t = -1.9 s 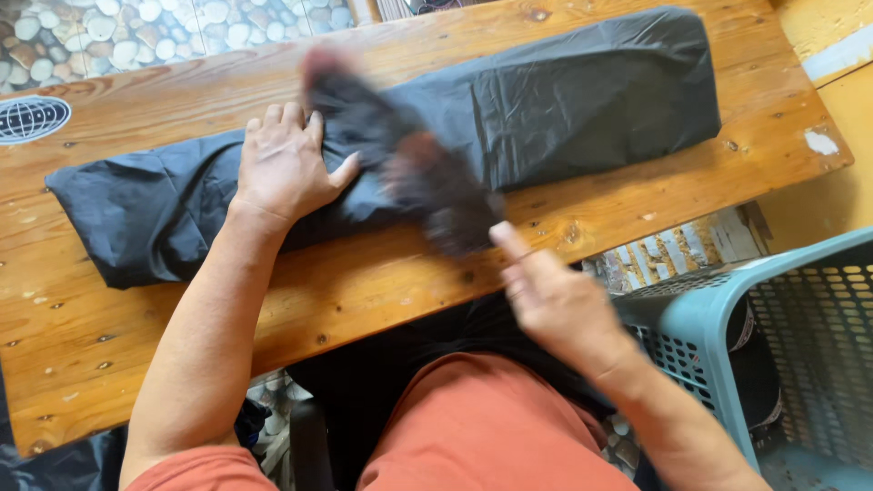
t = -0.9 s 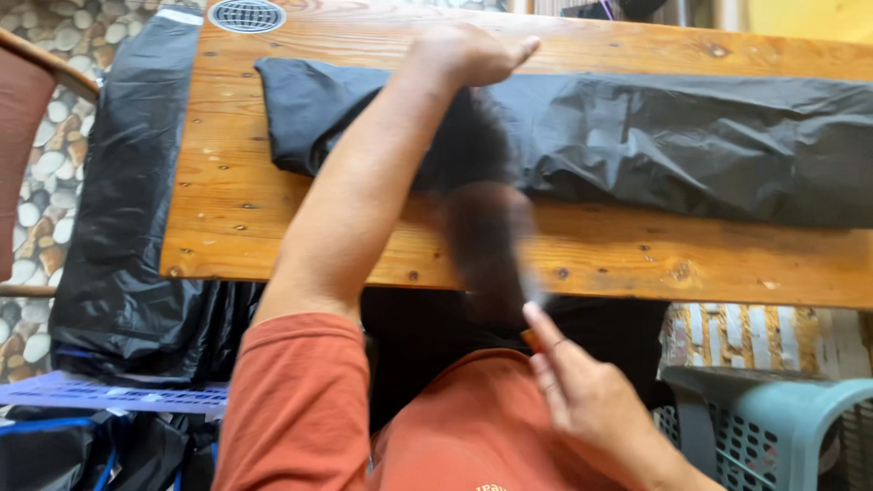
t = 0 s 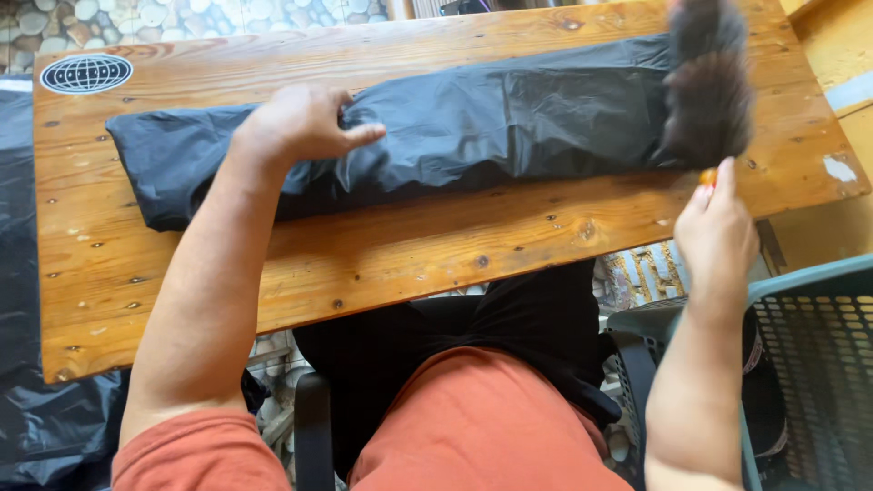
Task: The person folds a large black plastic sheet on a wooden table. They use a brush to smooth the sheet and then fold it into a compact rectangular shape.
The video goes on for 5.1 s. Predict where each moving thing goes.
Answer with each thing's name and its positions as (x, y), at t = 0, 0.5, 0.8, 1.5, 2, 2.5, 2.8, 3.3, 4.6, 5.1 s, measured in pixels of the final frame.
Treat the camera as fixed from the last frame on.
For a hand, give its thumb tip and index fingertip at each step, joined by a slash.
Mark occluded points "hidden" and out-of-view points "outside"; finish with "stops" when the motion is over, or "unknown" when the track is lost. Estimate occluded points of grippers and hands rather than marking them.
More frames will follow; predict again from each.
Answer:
black plastic sheet: (423, 134) (423, 134) (423, 134) (441, 95) (442, 102) (429, 125) (426, 140) (487, 125) (455, 142) (464, 141)
feather duster with orange handle: (707, 98) (777, 86) (778, 91) (778, 91) (778, 91) (778, 91) (778, 91) hidden hidden hidden
left hand: (385, 135)/(347, 110) (387, 159)/(357, 116) (380, 161)/(352, 117) (378, 112)/(355, 92) (379, 101)/(351, 100) (380, 98)/(345, 111) (378, 97)/(344, 112) (376, 97)/(345, 98) (138, 136)/(144, 115) (282, 140)/(227, 94)
right hand: (707, 190)/(729, 165) (791, 141)/(812, 130) (702, 60)/(741, 40) (649, 42)/(656, 50) (649, 45)/(661, 58) (651, 40)/(674, 70) (631, 64)/(640, 78) (401, 152)/(399, 91) (398, 157)/(397, 104) (400, 157)/(399, 103)

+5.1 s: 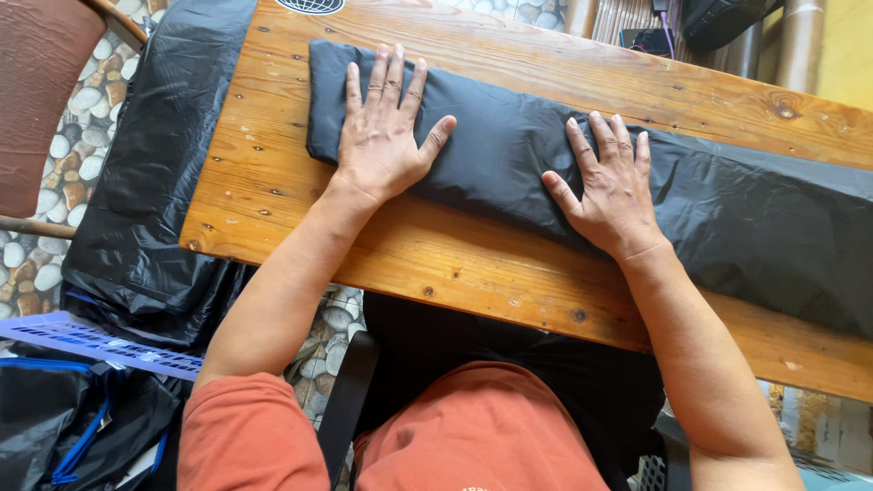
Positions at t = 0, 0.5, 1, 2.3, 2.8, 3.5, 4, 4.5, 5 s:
black plastic sheet: (628, 194) (628, 194) (628, 194) (633, 182) (636, 183) (660, 188) (676, 193) stops
left hand: (450, 118)/(419, 56) (450, 129)/(424, 75) (399, 110)/(383, 65) (379, 125)/(366, 114) (400, 134)/(371, 98) (403, 161)/(431, 96) (439, 185)/(460, 119) (470, 169)/(467, 114) (435, 146)/(412, 117)
right hand: (548, 177)/(570, 123) (477, 142)/(499, 83) (431, 142)/(441, 99) (404, 136)/(415, 91) (409, 134)/(430, 84) (494, 81)/(456, 83) (519, 110)/(520, 86) (479, 113)/(501, 62) (456, 117)/(487, 81)

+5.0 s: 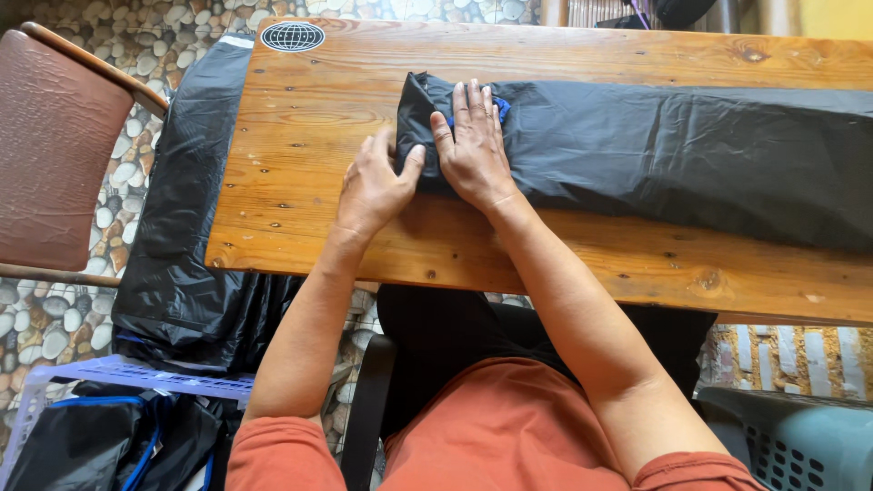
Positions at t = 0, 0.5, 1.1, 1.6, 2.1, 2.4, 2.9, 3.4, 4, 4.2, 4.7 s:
black plastic sheet: (655, 153) (658, 156) (670, 150) (686, 150) (708, 154) (715, 153) (717, 153) (710, 151) stops
left hand: (419, 150)/(397, 130) (454, 154)/(422, 131) (476, 150)/(436, 123) (486, 161)/(450, 107) (518, 179)/(518, 103) (520, 178)/(557, 123) (554, 129)/(557, 76) (557, 117)/(554, 71) (557, 123)/(555, 78) (554, 130)/(551, 84) (553, 130)/(550, 87)
right hand: (435, 122)/(459, 87) (459, 112)/(472, 79) (488, 108)/(480, 71) (494, 104)/(481, 76) (565, 135)/(575, 113) (603, 105)/(588, 99) (576, 126)/(599, 87) (568, 107)/(581, 88) (562, 118)/(579, 96) (582, 127)/(593, 94) (591, 133)/(605, 96)

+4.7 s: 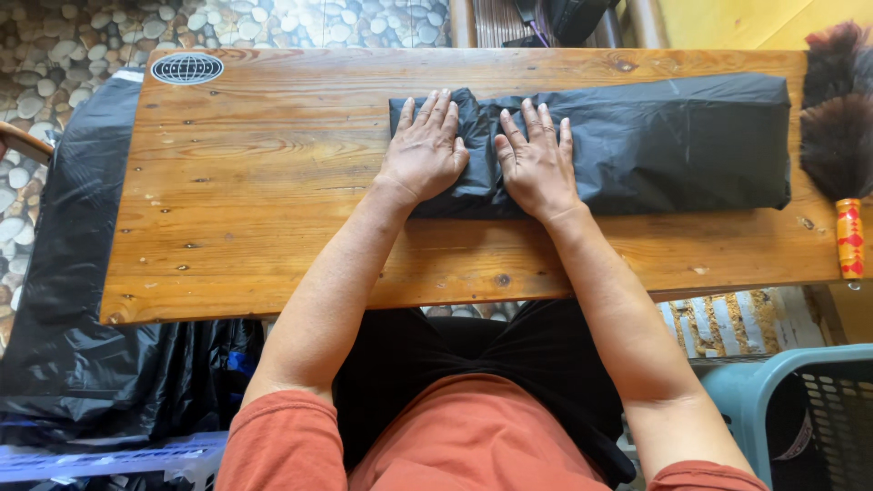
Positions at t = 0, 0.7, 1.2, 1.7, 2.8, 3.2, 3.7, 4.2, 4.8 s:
black plastic sheet: (591, 150) (591, 150) (591, 150) (591, 150) (536, 177) (524, 181) (523, 182) (529, 179) (522, 185)
left hand: (462, 145)/(455, 105) (461, 134)/(438, 86) (458, 153)/(472, 128) (489, 137)/(495, 107) (482, 144)/(457, 132) (482, 140)/(471, 128) (486, 142)/(470, 135) (485, 139)/(470, 134) (483, 131)/(460, 138)
right hand: (495, 145)/(504, 111) (472, 166)/(470, 132) (505, 168)/(503, 136) (691, 185)/(724, 174) (624, 137)/(626, 100) (616, 146)/(634, 125) (721, 136)/(718, 122) (711, 129)/(706, 133) (712, 114)/(715, 164)

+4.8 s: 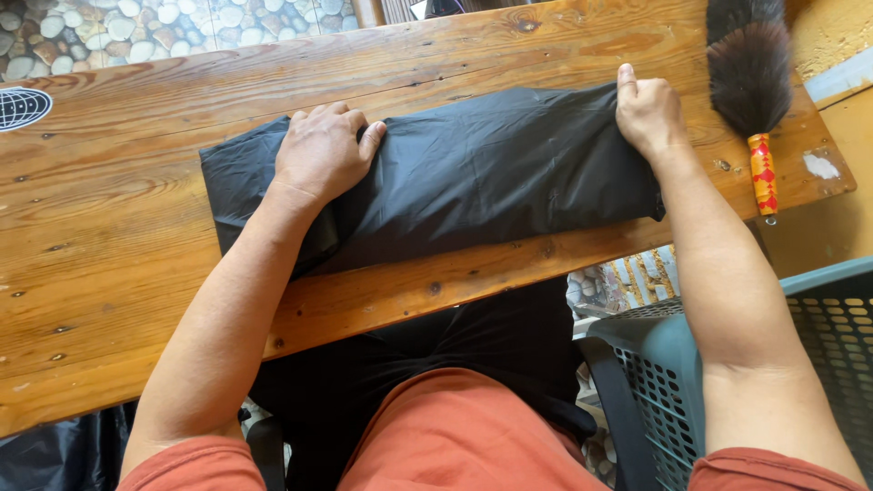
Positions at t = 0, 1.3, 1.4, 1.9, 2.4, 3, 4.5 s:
black plastic sheet: (436, 180) (430, 188) (427, 185) (426, 184) (440, 187) (439, 187) (453, 186)
left hand: (383, 125)/(363, 134) (370, 135)/(366, 137) (384, 132)/(365, 146) (404, 145)/(367, 138) (403, 146)/(425, 123) (452, 198)/(436, 137) (452, 201)/(432, 137)
right hand: (622, 65)/(633, 117) (620, 82)/(637, 107) (620, 88)/(634, 108) (622, 77)/(634, 85) (615, 61)/(643, 103) (620, 93)/(639, 107) (485, 149)/(497, 118)

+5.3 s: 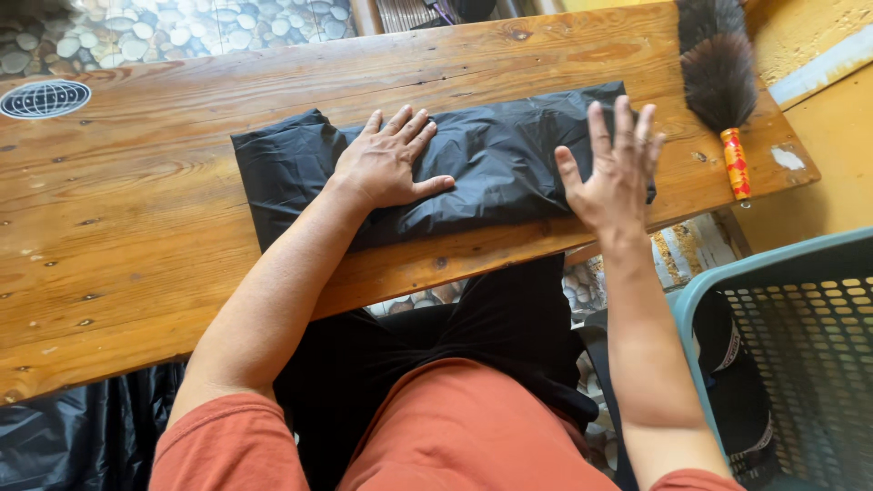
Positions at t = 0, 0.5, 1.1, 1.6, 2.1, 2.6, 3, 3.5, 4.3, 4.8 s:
black plastic sheet: (450, 170) (450, 170) (450, 170) (450, 170) (458, 165) (469, 160) (461, 158) (459, 156) (338, 168) (327, 151)
left hand: (454, 185)/(433, 125) (455, 182)/(435, 124) (454, 187)/(435, 127) (452, 188)/(433, 126) (453, 184)/(433, 125) (424, 133)/(410, 86) (329, 87)/(317, 118) (303, 110)/(288, 112) (239, 102)/(232, 114) (235, 106)/(236, 105)
right hand: (555, 150)/(591, 109) (534, 145)/(563, 113) (524, 152)/(555, 121) (559, 153)/(577, 140) (546, 194)/(536, 199) (496, 177)/(511, 184) (489, 168)/(506, 171) (499, 167)/(517, 163) (441, 233)/(414, 143) (365, 236)/(295, 168)

